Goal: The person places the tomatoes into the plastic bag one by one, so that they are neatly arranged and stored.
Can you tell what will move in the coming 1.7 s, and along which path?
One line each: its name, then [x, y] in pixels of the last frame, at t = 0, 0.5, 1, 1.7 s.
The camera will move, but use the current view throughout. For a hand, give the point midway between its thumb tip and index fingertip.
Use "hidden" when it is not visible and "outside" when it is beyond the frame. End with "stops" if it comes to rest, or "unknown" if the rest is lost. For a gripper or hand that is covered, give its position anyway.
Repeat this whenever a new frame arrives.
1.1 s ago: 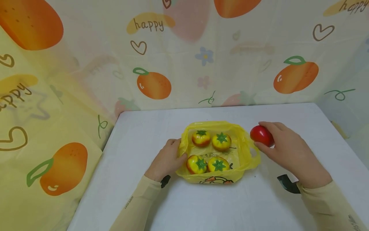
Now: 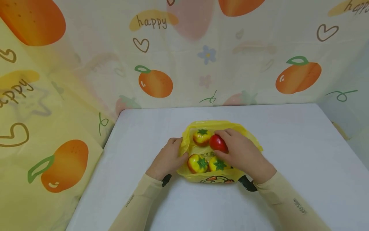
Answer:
red tomato: [219, 144] [211, 146] [208, 147] [206, 148]
right hand: [211, 142] [203, 145] [201, 147] [200, 148]

